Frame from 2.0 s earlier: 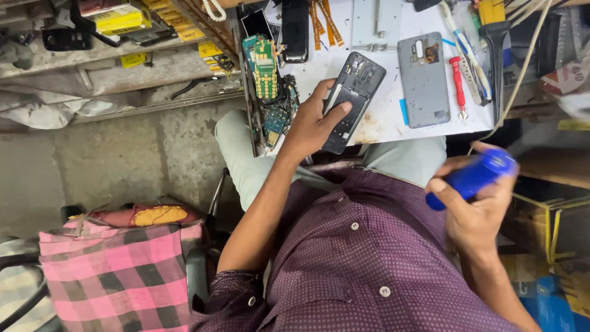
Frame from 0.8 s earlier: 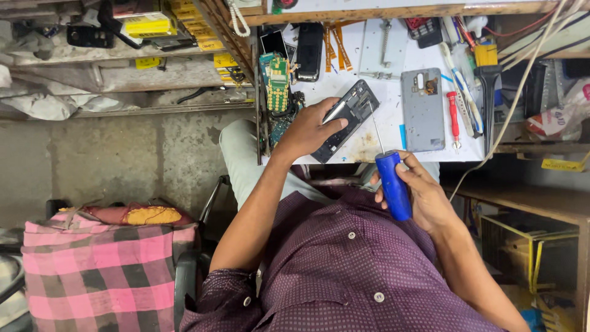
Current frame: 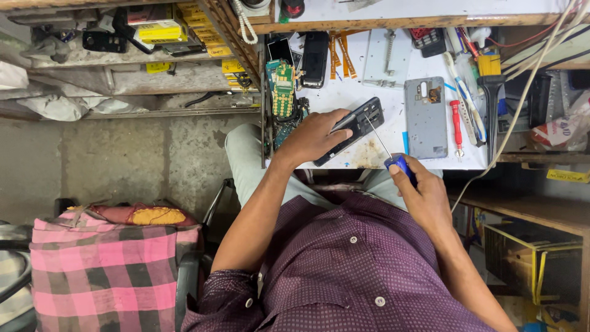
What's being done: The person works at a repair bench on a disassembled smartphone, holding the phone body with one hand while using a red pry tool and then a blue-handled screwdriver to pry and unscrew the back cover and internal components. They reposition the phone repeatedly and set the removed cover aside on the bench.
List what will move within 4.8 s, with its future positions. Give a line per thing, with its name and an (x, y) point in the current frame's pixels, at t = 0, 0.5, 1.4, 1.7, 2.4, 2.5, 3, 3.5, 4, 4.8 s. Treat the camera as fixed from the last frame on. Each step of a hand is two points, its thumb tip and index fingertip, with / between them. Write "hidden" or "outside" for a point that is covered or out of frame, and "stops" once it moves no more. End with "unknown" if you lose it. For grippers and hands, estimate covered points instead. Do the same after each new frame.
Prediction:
right hand: (394, 170)/(397, 159) (389, 164)/(405, 151) (385, 162)/(399, 148) (386, 161)/(401, 147) (386, 159)/(400, 145) (385, 159)/(400, 144) (383, 162)/(399, 144) stops

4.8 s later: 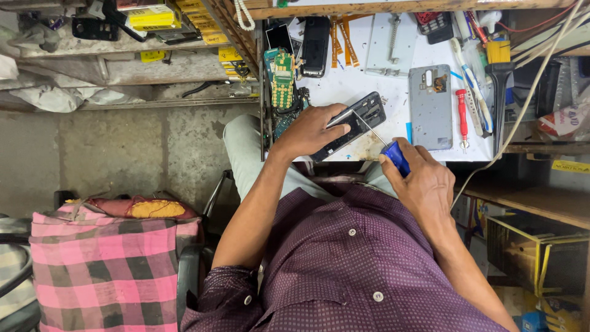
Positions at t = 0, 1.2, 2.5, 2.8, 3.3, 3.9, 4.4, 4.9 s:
blue-handled screwdriver: (393, 151) (397, 148) (401, 145) stops
right hand: (383, 159)/(400, 137) (387, 155)/(403, 135) (391, 150)/(409, 131) stops

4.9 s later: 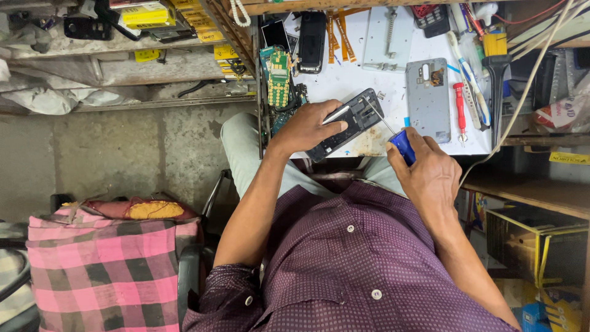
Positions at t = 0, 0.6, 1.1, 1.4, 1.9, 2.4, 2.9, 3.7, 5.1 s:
blue-handled screwdriver: (400, 141) (402, 140) (403, 140) (402, 141) (397, 141) (395, 140) (401, 139) (402, 140) (426, 112)
left hand: (345, 126)/(344, 114) (345, 125)/(344, 113) (345, 125)/(343, 113) (345, 126)/(343, 114) (345, 127)/(343, 115) (345, 126)/(344, 113) (345, 127)/(344, 114) (345, 128)/(345, 114) (331, 133)/(329, 124)
right hand: (391, 147)/(411, 128) (390, 146)/(412, 129) (392, 146)/(412, 128) (390, 146)/(412, 128) (387, 146)/(407, 128) (385, 147)/(403, 129) (389, 145)/(410, 127) (391, 145)/(411, 129) (407, 116)/(414, 105)

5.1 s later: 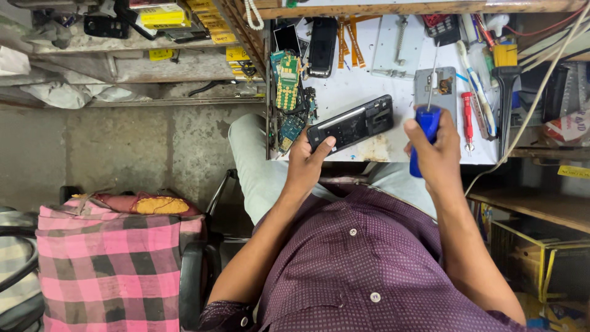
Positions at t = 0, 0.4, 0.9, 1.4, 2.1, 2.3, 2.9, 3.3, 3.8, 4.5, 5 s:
blue-handled screwdriver: (427, 122) (405, 161) (401, 157) (393, 157) (397, 155) (396, 157) (395, 157) (393, 158) (392, 158) (383, 161) (389, 160)
right hand: (407, 125)/(415, 114) (396, 167)/(405, 148) (392, 160)/(407, 141) (384, 161)/(399, 143) (388, 158)/(403, 141) (386, 161)/(401, 144) (385, 161)/(399, 145) (383, 162)/(399, 145) (382, 162)/(398, 144) (377, 166)/(393, 146) (380, 164)/(395, 148)

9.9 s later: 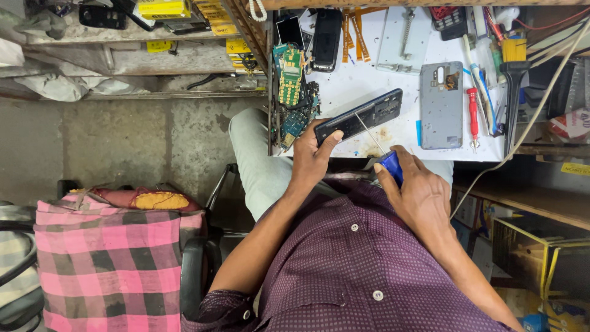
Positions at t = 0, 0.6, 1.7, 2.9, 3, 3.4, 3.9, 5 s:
blue-handled screwdriver: (388, 161) (386, 162) (388, 164) (396, 160) (395, 161) (391, 163) (398, 161) (401, 161)

